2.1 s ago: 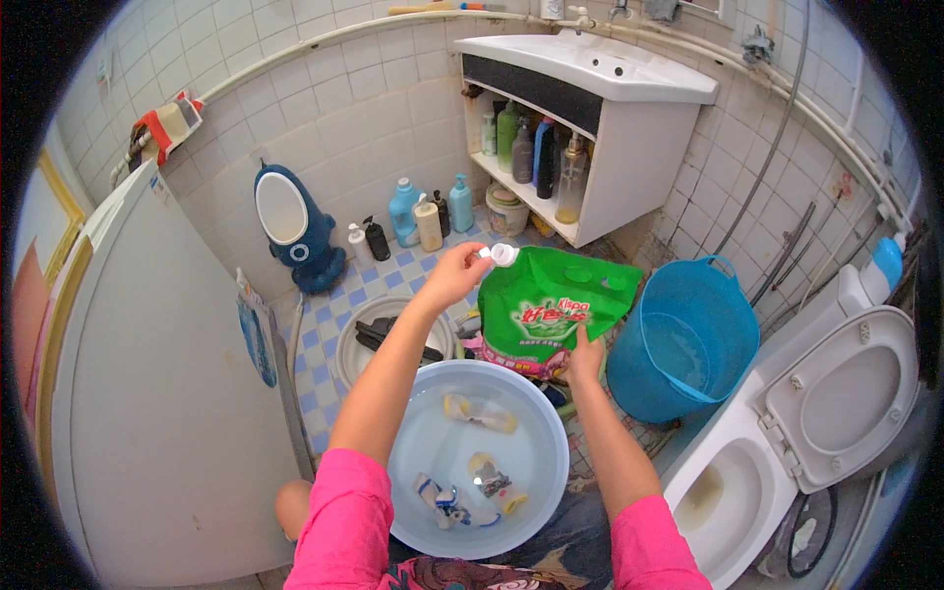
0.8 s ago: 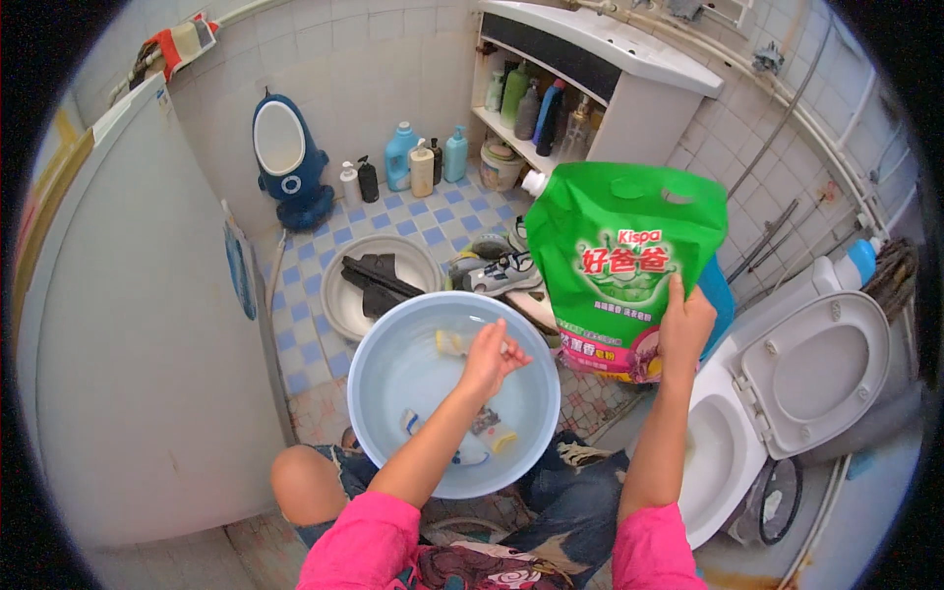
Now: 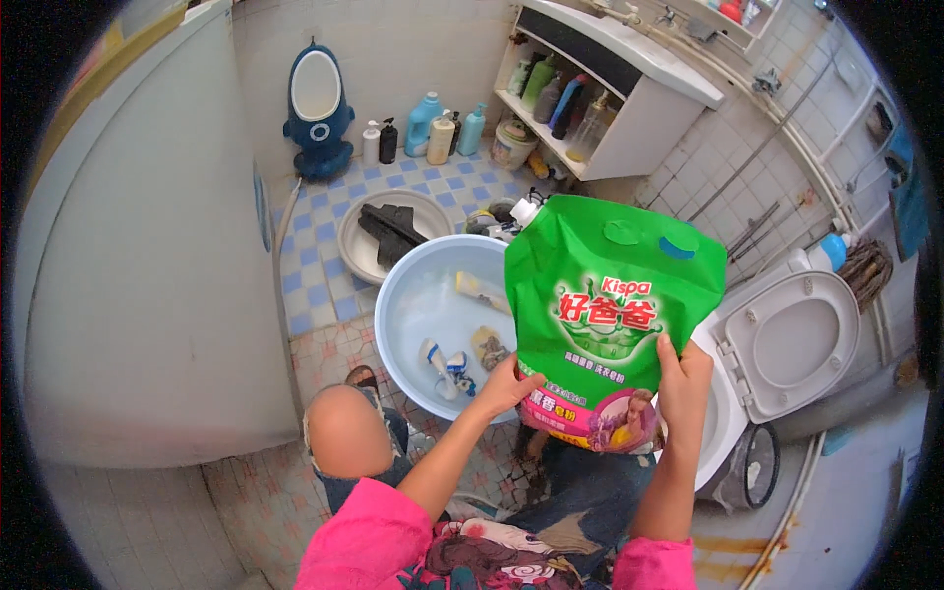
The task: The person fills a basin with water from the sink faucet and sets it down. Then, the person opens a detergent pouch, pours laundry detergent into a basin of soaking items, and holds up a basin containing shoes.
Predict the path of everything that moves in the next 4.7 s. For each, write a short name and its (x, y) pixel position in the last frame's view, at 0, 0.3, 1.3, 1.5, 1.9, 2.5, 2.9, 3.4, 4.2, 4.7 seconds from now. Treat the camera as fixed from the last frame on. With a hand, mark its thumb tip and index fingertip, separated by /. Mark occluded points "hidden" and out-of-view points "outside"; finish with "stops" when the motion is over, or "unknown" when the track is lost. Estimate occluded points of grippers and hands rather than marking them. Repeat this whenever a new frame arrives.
green detergent pouch: (608, 317) (598, 315) (592, 326) (590, 324) (597, 318) (604, 319) (602, 319) (611, 330) (602, 330) (590, 322)
left hand: (543, 375)/(535, 354) (541, 366)/(551, 364) (551, 375)/(574, 378) (554, 376)/(577, 379) (559, 378)/(586, 380) (565, 379)/(596, 383) (563, 378)/(595, 382) (572, 386)/(600, 391) (567, 391)/(596, 395) (559, 388)/(588, 387)
right hand: (663, 337)/(660, 342) (659, 304)/(658, 309) (653, 332)/(651, 336) (657, 328)/(659, 332) (679, 299)/(685, 309) (685, 295)/(692, 305) (686, 298)/(695, 307) (694, 307)/(702, 317) (685, 303)/(695, 311) (675, 296)/(684, 304)

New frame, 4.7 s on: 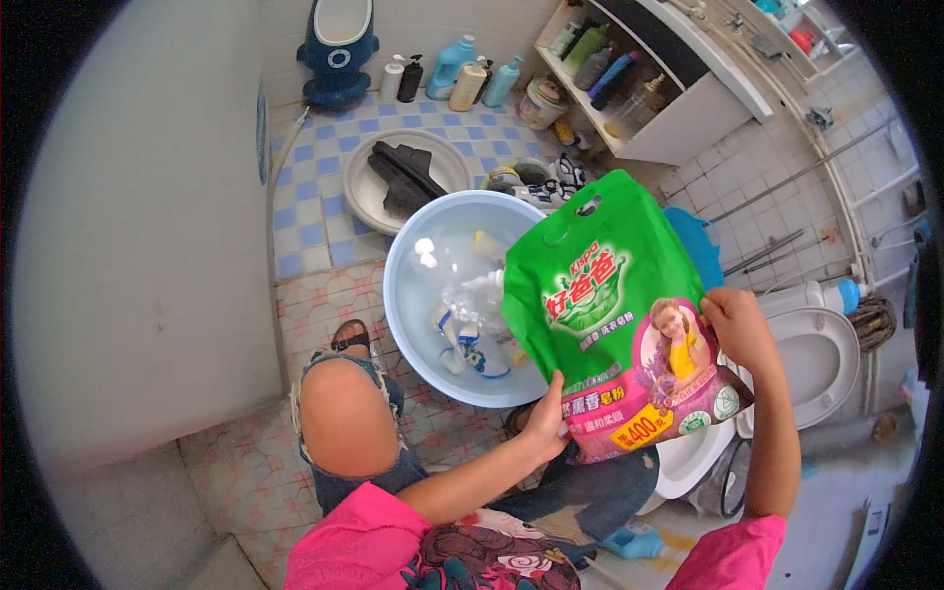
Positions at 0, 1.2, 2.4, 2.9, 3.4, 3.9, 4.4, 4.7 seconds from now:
green detergent pouch: (608, 310) (613, 309) (606, 285) (616, 274) (603, 287) (626, 232) (608, 182) (599, 210)
left hand: (558, 375)/(588, 379) (559, 361)/(585, 369) (536, 315)/(540, 334) (537, 311)/(530, 324) (528, 309)/(517, 326) (529, 259)/(518, 275) (509, 202)/(490, 213) (461, 219)/(446, 225)
right hand: (708, 303)/(714, 313) (711, 318)/(715, 329) (664, 345)/(656, 355) (683, 330)/(670, 315) (661, 198)/(689, 156) (642, 99)/(643, 96) (656, 77)/(652, 72) (603, 134)/(601, 127)

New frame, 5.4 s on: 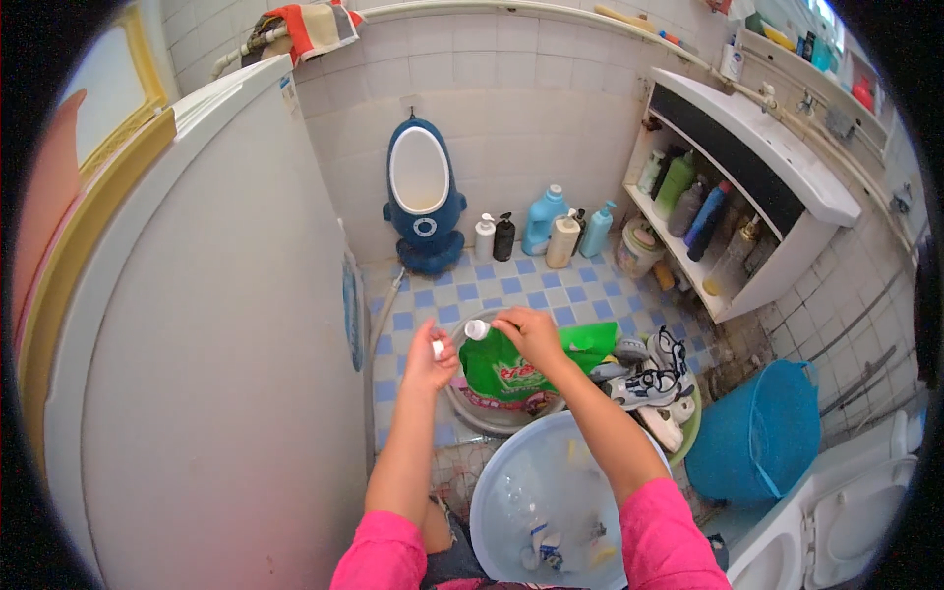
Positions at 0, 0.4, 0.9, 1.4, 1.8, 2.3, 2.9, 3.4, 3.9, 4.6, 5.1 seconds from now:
green detergent pouch: (513, 369) (511, 371) (509, 379) (509, 379) (505, 384) (501, 388) (502, 390) (500, 396) (517, 403) (515, 354) (507, 340)
small white screw cap: (438, 348) (455, 341) (474, 339) (474, 337) (473, 341) (473, 342) (474, 342) (471, 347) (484, 351) (469, 311) (457, 294)
left hand: (436, 324)/(440, 334) (456, 329)/(449, 328) (474, 330)/(465, 330) (481, 344)/(478, 319) (478, 347)/(467, 331) (479, 348)/(466, 328) (479, 345)/(472, 327) (479, 345)/(469, 329) (488, 353)/(485, 335) (481, 335)/(480, 337) (468, 324)/(470, 329)
right hand: (498, 323)/(499, 319) (497, 329)/(500, 323) (494, 336)/(497, 330) (501, 336)/(503, 329) (499, 339)/(503, 332) (499, 340)/(503, 334) (501, 340)/(505, 334) (500, 345)/(504, 338) (514, 353)/(517, 343) (563, 338)/(568, 320) (568, 353)/(569, 347)

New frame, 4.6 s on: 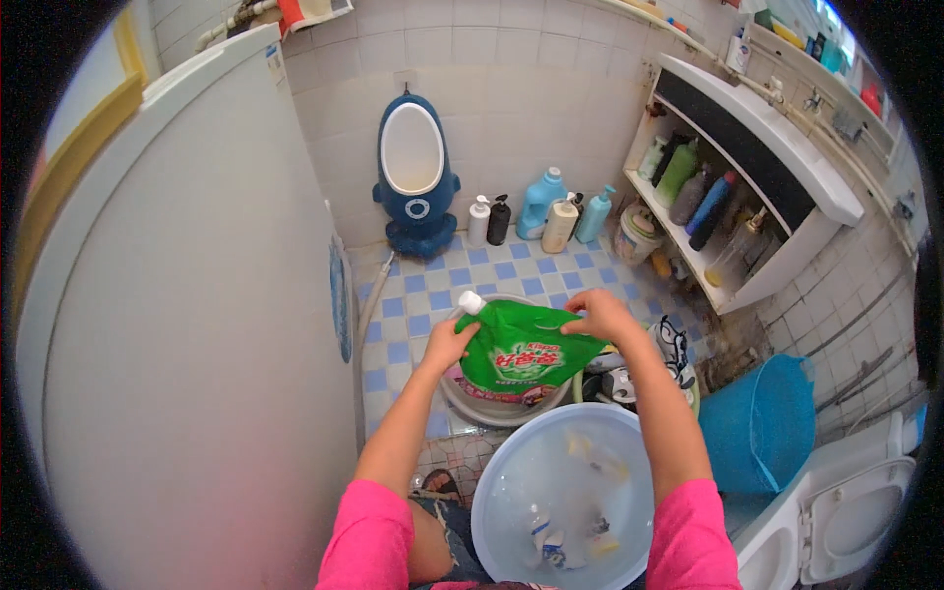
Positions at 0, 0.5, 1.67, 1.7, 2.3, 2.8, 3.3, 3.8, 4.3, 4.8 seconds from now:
green detergent pouch: (524, 350) (509, 331) (432, 232) (426, 235) (398, 263) stops
small white screw cap: (469, 301) (453, 281) (377, 213) (371, 219) (358, 256) stops
white basin with black slippers: (501, 401) (501, 401) (501, 401) (501, 401) (501, 401) (489, 349) (494, 335) (552, 473) (532, 524) (501, 474)
light blue basin of soaking items: (569, 499) (569, 499) (569, 499) (569, 499) (569, 499) (569, 499) (569, 499) (565, 495) (561, 484) (561, 481)
left hand: (478, 325)/(476, 327) (463, 313)/(465, 318) (389, 245)/(396, 243) (384, 253)/(391, 251) (428, 340)/(417, 343) (455, 388)/(453, 386) (440, 370)/(444, 368) (449, 425)/(452, 414) (437, 452)/(440, 436) (420, 433)/(424, 422)
right hand: (567, 329)/(571, 309) (569, 344)/(570, 338) (497, 224)/(498, 230) (491, 229)/(492, 234) (560, 332)/(569, 324) (569, 343)/(571, 339) (631, 389)/(630, 373) (646, 496)/(669, 477) (613, 539)/(600, 522) (593, 514)/(583, 500)

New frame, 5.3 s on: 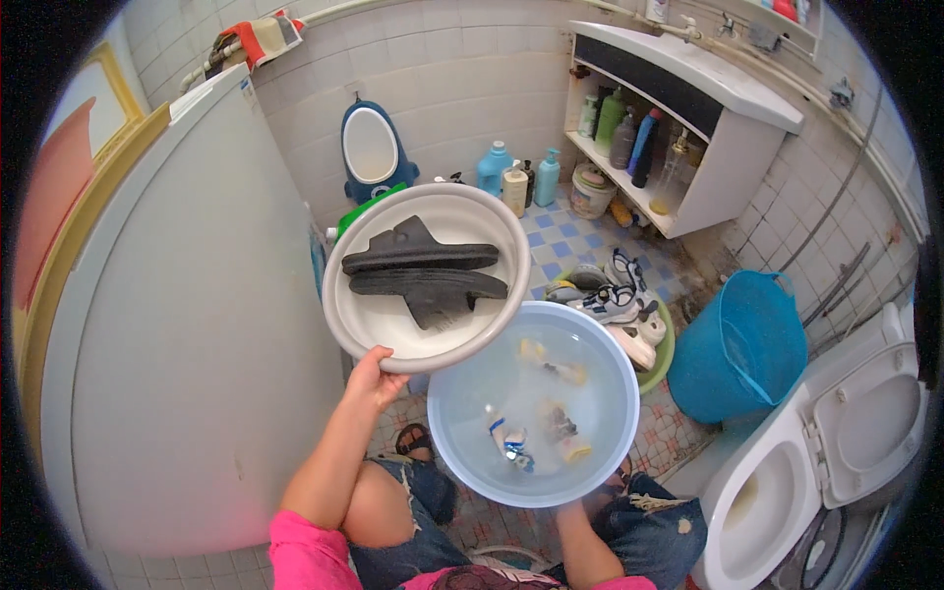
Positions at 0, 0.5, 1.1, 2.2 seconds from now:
white basin with black slippers: (426, 277) (409, 252) (398, 226) (406, 206)
light blue basin of soaking items: (533, 404) (514, 373) (498, 341) (496, 325)
left hand: (387, 346)/(393, 343) (376, 329)/(380, 329) (370, 306)/(373, 308) (381, 286)/(384, 287)
right hand: (572, 442)/(559, 433) (544, 414)/(531, 407) (530, 389)/(517, 386) (593, 385)/(586, 386)

